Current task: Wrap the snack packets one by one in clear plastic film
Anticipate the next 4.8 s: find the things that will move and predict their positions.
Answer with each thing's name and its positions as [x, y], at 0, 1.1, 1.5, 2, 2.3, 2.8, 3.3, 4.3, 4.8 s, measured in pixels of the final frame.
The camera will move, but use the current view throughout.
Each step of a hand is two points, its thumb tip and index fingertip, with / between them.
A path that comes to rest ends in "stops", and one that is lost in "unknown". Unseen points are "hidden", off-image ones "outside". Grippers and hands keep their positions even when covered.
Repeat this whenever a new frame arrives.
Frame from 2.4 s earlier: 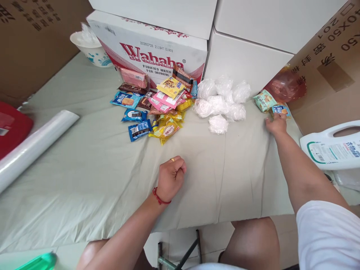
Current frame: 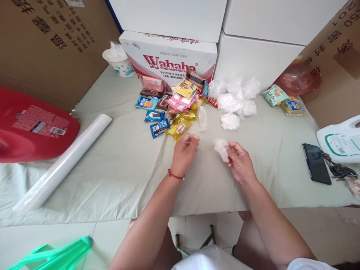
piece of clear plastic film: [222, 149] [216, 147] [213, 150] [219, 153] [218, 150] [220, 155] [221, 156] [213, 159] [212, 164]
left hand: [199, 136]/[198, 142] [205, 135]/[200, 142] [212, 138]/[206, 147] [218, 147]/[212, 147] [208, 139]/[204, 144] [212, 140]/[208, 151] [209, 141]/[206, 138] [193, 142]/[187, 143] [210, 158]/[202, 153]
right hand: [225, 147]/[225, 146] [231, 151]/[229, 150] [215, 158]/[216, 154] [235, 151]/[236, 151] [235, 147]/[236, 149] [234, 148]/[230, 145] [232, 152]/[231, 149] [237, 154]/[238, 149] [231, 148]/[235, 150]

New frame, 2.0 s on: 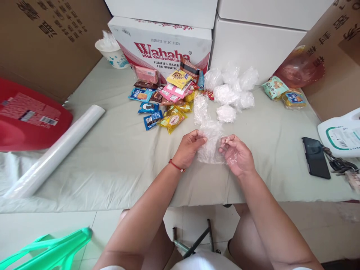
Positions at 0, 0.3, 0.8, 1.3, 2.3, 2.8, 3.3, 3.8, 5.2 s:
piece of clear plastic film: [211, 144] [210, 141] [213, 146] [213, 147] [206, 151] [203, 155] [191, 153] [209, 138] [194, 152]
left hand: [210, 138]/[205, 139] [200, 130]/[197, 135] [204, 131]/[201, 142] [202, 132]/[199, 130] [185, 133]/[179, 135] [200, 148]/[192, 144] [210, 156]/[211, 160] [182, 131]/[178, 136] [157, 142]/[148, 131]
right hand: [228, 142]/[230, 143] [228, 138]/[230, 141] [226, 139]/[223, 136] [224, 143]/[224, 141] [231, 146]/[233, 142] [224, 140]/[229, 142] [222, 140]/[225, 142] [243, 134]/[241, 130] [226, 145]/[229, 148]

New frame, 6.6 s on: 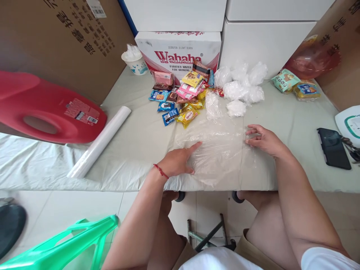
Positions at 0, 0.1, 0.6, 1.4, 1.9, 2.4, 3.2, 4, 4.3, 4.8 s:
piece of clear plastic film: [218, 152] [218, 154] [219, 151] [218, 153] [213, 159] [216, 162] [215, 160] [214, 163] [211, 161] [216, 161]
small blue cookie packets: [169, 113] [169, 113] [169, 113] [169, 113] [169, 113] [169, 113] [168, 115] [219, 130] [207, 145] [206, 141]
left hand: [193, 172]/[200, 143] [192, 173]/[201, 143] [188, 150]/[192, 141] [198, 135]/[199, 134] [205, 140]/[199, 129] [205, 142]/[201, 130] [205, 144]/[201, 132] [196, 141]/[199, 130] [190, 142]/[193, 126] [192, 141]/[196, 129]
right hand: [246, 140]/[247, 126] [248, 138]/[250, 126] [187, 172]/[187, 153] [185, 189]/[179, 173] [194, 121]/[193, 127] [172, 104]/[168, 95] [168, 116]/[159, 109] [213, 140]/[210, 122] [211, 151]/[200, 139] [213, 141]/[209, 130]

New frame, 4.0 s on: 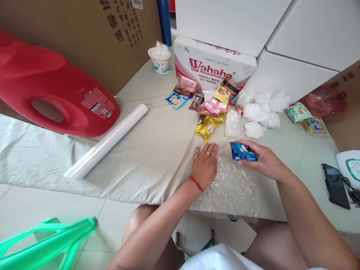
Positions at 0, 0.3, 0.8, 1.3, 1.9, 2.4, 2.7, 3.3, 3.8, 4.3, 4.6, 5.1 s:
small blue cookie packets: [242, 151] [223, 162] [225, 159] [224, 161] [223, 160] [226, 161] [223, 160] [225, 162] [234, 157] [224, 163] [228, 164] [233, 168]
left hand: [214, 157]/[218, 145] [207, 156]/[212, 140] [210, 156]/[214, 144] [211, 155]/[214, 145] [209, 154]/[212, 144] [208, 155]/[213, 145] [208, 156]/[213, 146] [210, 156]/[214, 145] [208, 158]/[214, 144] [224, 158]/[222, 149] [225, 161]/[223, 153] [230, 165]/[229, 165]
right hand: [238, 162]/[235, 142] [227, 170]/[218, 156] [236, 163]/[232, 149] [229, 160]/[220, 153] [230, 154]/[220, 152] [234, 155]/[231, 158] [227, 166]/[225, 148] [226, 169]/[223, 154] [233, 165]/[231, 150] [222, 170]/[220, 154] [239, 202]/[244, 180] [239, 203]/[233, 203]

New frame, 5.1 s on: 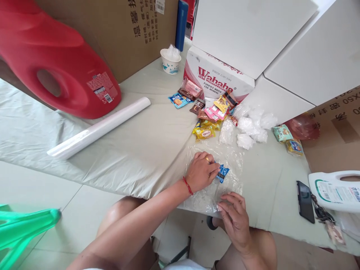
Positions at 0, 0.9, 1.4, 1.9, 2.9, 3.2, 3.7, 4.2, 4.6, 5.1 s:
piece of clear plastic film: [215, 182] [211, 167] [214, 165] [214, 161] [221, 163] [221, 162] [221, 162] [212, 157] [208, 161] [214, 165]
small blue cookie packets: [222, 173] [212, 169] [214, 168] [213, 169] [226, 176] [227, 175] [225, 176] [218, 168] stops
left hand: [219, 169]/[219, 169] [198, 180]/[211, 164] [205, 182]/[208, 152] [188, 144]/[186, 143] [218, 168]/[215, 174] [219, 168]/[215, 175] [219, 168]/[218, 174] [212, 165]/[210, 161] [186, 138]/[186, 139] [203, 158]/[201, 162]
right hand: [223, 206]/[217, 205] [220, 161]/[218, 165] [220, 161]/[218, 165] [219, 164]/[216, 168] [243, 163]/[241, 167] [226, 156]/[228, 156] [226, 157]/[229, 159] [215, 183]/[211, 167] [216, 180]/[207, 169] [217, 180]/[207, 171]

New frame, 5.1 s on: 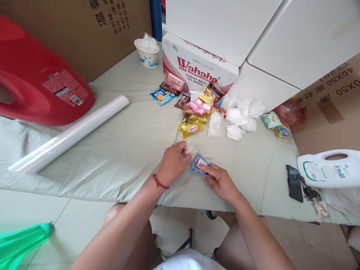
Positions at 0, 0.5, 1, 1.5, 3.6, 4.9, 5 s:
piece of clear plastic film: [197, 162] [210, 169] [211, 166] [228, 160] [290, 140] stops
piece of clear plastic film: [215, 124] [215, 124] [215, 124] [215, 124] [215, 124] [215, 153] [213, 153]
small blue cookie packets: [200, 164] [208, 162] [205, 162] [228, 160] [290, 140] stops
left hand: [190, 155]/[188, 159] [204, 167]/[208, 173] [204, 169]/[201, 158] [213, 181]/[222, 174] [190, 155]/[189, 154] [212, 147]/[208, 152] [209, 146]/[208, 150]
right hand: [206, 175]/[196, 167] [221, 176]/[212, 174] [217, 173]/[218, 174] [228, 165]/[223, 159] [251, 129]/[253, 131] [227, 150]/[222, 153] [229, 152]/[225, 150]

